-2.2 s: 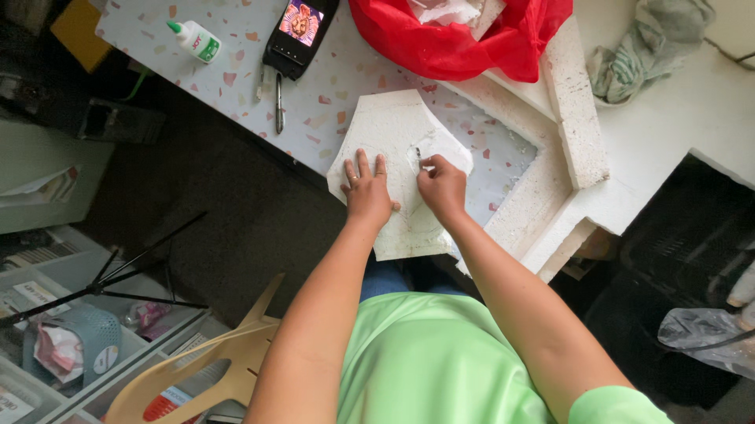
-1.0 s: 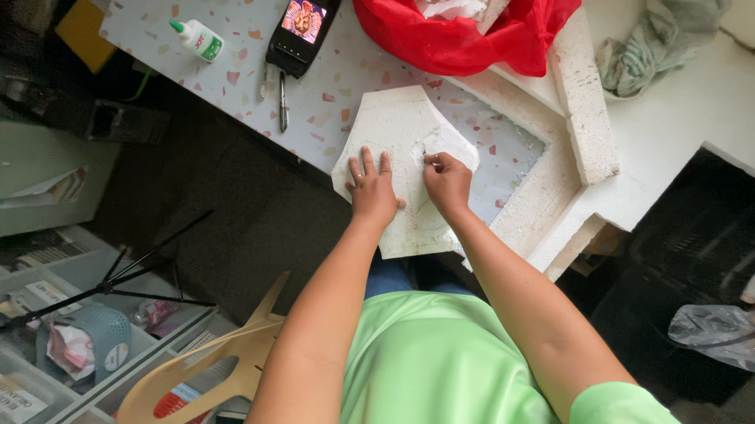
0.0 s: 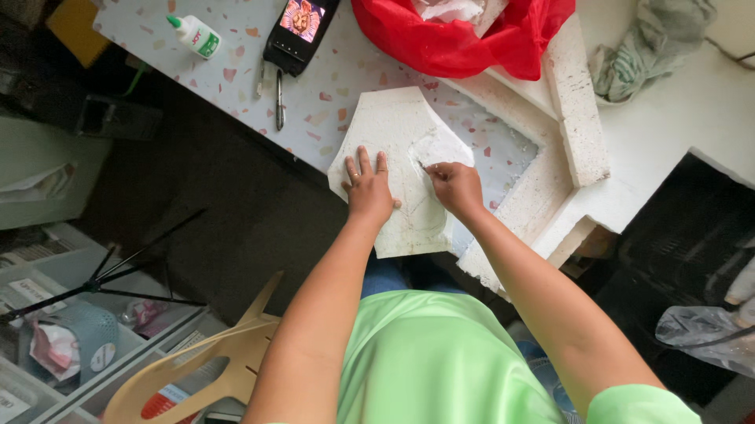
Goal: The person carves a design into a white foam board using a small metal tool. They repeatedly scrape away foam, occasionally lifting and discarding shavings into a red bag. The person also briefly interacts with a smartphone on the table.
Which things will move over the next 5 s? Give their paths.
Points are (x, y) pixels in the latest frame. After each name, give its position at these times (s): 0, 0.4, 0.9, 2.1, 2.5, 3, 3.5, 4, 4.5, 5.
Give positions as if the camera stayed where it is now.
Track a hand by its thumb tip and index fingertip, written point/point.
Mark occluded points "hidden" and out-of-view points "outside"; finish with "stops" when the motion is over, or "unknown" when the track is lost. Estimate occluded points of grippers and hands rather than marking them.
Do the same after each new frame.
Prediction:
small metal blade: (422, 167) (430, 175) (435, 184) (430, 176) (413, 166) (421, 176) (429, 187) (430, 179) (417, 170) (425, 184)
right hand: (432, 175)/(427, 170) (440, 181)/(434, 178) (449, 191)/(440, 188) (432, 187)/(429, 174) (424, 180)/(418, 173) (430, 192)/(425, 186) (441, 201)/(435, 198) (436, 191)/(432, 184) (426, 185)/(421, 178) (435, 197)/(431, 193)

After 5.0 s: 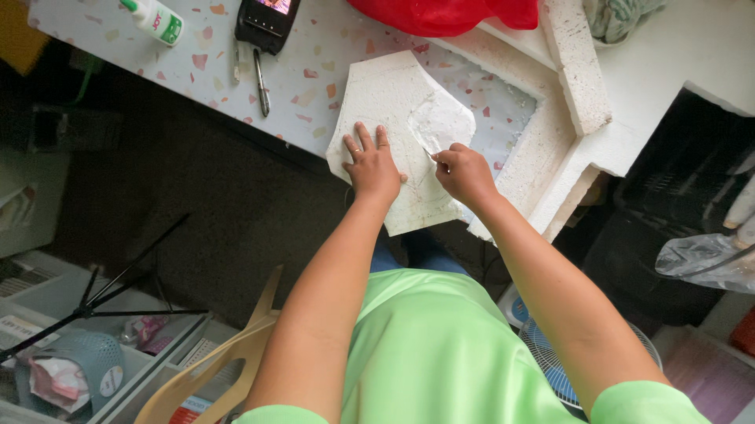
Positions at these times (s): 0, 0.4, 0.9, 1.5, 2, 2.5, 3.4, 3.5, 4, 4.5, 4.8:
small metal blade: (429, 154) (436, 162) (442, 167) (447, 172) (451, 173) (456, 174) (425, 130) (427, 134) (444, 151) (438, 144) (448, 143)
left hand: (404, 179)/(378, 130) (404, 178)/(378, 130) (405, 178)/(379, 130) (405, 178)/(379, 131) (405, 178)/(378, 130) (406, 178)/(379, 130) (406, 179)/(379, 130) (406, 179)/(379, 130) (406, 178)/(379, 130) (406, 179)/(379, 130) (414, 171)/(399, 139)
right hand: (441, 166)/(436, 162) (448, 174)/(443, 172) (453, 178)/(448, 176) (461, 183)/(457, 182) (466, 184)/(459, 179) (469, 181)/(468, 177) (438, 133)/(432, 131) (441, 134)/(434, 134) (461, 152)/(453, 152) (452, 147)/(446, 146) (464, 149)/(457, 145)

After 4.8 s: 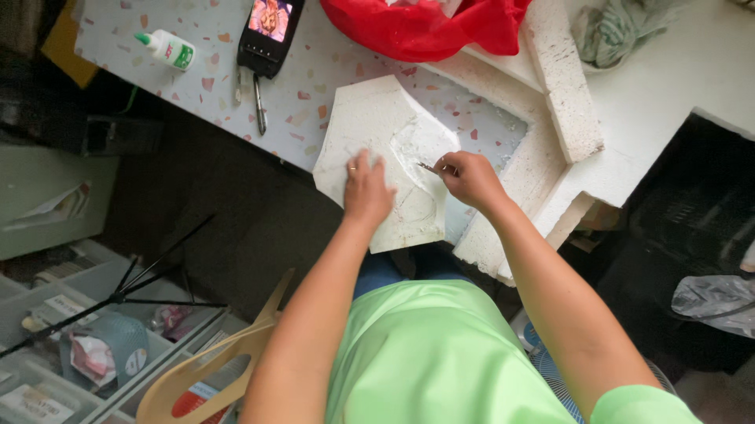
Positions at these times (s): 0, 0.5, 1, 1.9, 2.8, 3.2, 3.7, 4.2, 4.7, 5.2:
small metal blade: (427, 167) (435, 181) (440, 187) (440, 144) (437, 139) (449, 150) (430, 158) (436, 149) stops
left hand: (394, 193)/(380, 162) (418, 185)/(411, 174) (415, 183)/(418, 172) (391, 1)/outside (403, 126)/(404, 127) outside (406, 170)/(398, 142) (405, 156)/(400, 150) (399, 155)/(394, 147) (417, 166)/(387, 151)
right hand: (442, 174)/(436, 169) (445, 191)/(442, 184) (451, 194)/(448, 189) (454, 150)/(449, 144) (456, 142)/(448, 140) (464, 161)/(458, 151) (442, 164)/(439, 162) (447, 158)/(441, 156) stops

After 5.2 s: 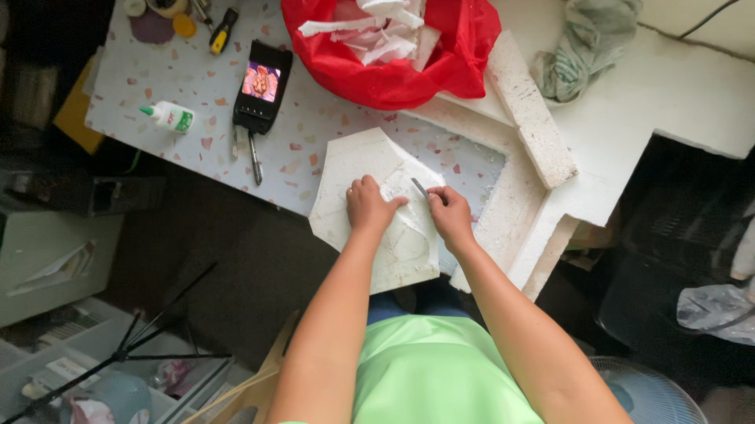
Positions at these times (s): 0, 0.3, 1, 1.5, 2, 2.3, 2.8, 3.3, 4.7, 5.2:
carved white foam board: (377, 210) (377, 210) (377, 210) (377, 210) (377, 210) (377, 210) (374, 202) (321, 101) (299, 56) (278, 36)
small metal blade: (420, 187) (420, 186) (419, 188) (418, 188) (434, 183) (443, 190) (443, 182) outside outside outside
left hand: (404, 202)/(374, 190) (393, 198)/(377, 192) (383, 196)/(381, 198) (369, 111)/(367, 111) (357, 80)/(348, 71) (331, 236)/(304, 239) (345, 249)/(340, 233) (254, 80)/(258, 99) (226, 3)/(214, 20) outside
right hand: (432, 195)/(428, 191) (432, 195)/(427, 190) (430, 196)/(426, 192) (431, 194)/(428, 190) (446, 194)/(438, 190) (455, 196)/(446, 196) (455, 195)/(442, 197) outside outside outside

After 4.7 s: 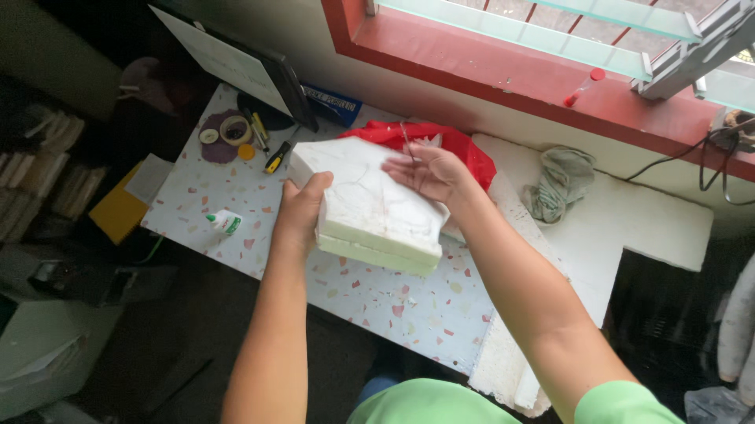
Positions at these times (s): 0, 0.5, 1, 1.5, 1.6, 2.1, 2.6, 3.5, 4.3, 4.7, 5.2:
carved white foam board: (368, 200) (352, 185) (364, 191) (361, 246) (373, 268) (397, 312) (385, 297) stops
small metal blade: (406, 138) (432, 134) (427, 142) (478, 257) (477, 269) (468, 290) (466, 304) (434, 292) (435, 292) (438, 300) (440, 305)
left hand: (334, 174)/(311, 175) (330, 169)/(292, 159) (343, 179)/(308, 158) (329, 298)/(311, 271) (344, 319)/(324, 294) (372, 348)/(352, 331) (350, 325)/(325, 320) (308, 218)/(288, 197) (319, 192)/(307, 168) stops
right hand: (409, 146)/(404, 150) (439, 147)/(433, 149) (433, 153)/(430, 152) (483, 263)/(480, 265) (481, 277)/(479, 279) (474, 295)/(470, 298) (473, 312)/(469, 313) (437, 301)/(436, 300) (437, 302)/(434, 300) (439, 309)/(438, 307) (440, 316)/(439, 314)

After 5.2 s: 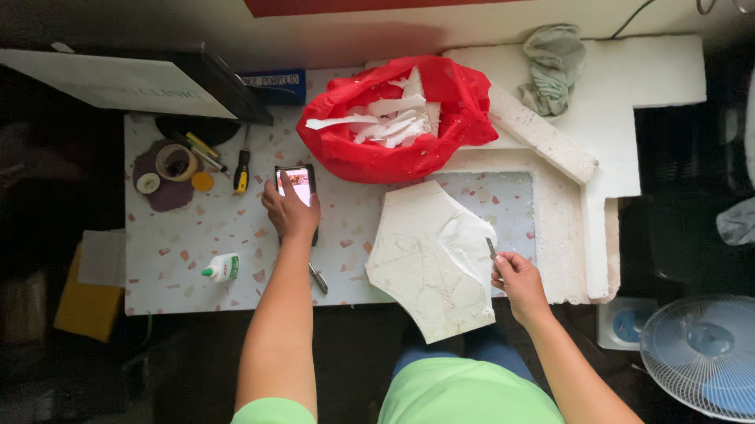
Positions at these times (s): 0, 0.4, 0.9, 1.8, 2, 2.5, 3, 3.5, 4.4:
small metal blade: (491, 247) (494, 252) (518, 239) (485, 238) (491, 242) (511, 250) (507, 248) (494, 240) (490, 240)
left hand: (314, 197)/(283, 176) (378, 226)/(356, 198) (426, 268)/(398, 229) (397, 284)/(355, 274) (384, 271)/(356, 264) (316, 212)/(290, 195) (300, 225)/(284, 216) (426, 264)/(412, 241) (469, 272)/(448, 243)
right hand: (497, 258)/(493, 256) (501, 261)/(497, 259) (521, 254)/(520, 248) (494, 245)/(493, 242) (498, 250)/(496, 245) (520, 260)/(518, 257) (512, 257)/(511, 256) (506, 247)/(504, 242) (500, 245)/(495, 240)

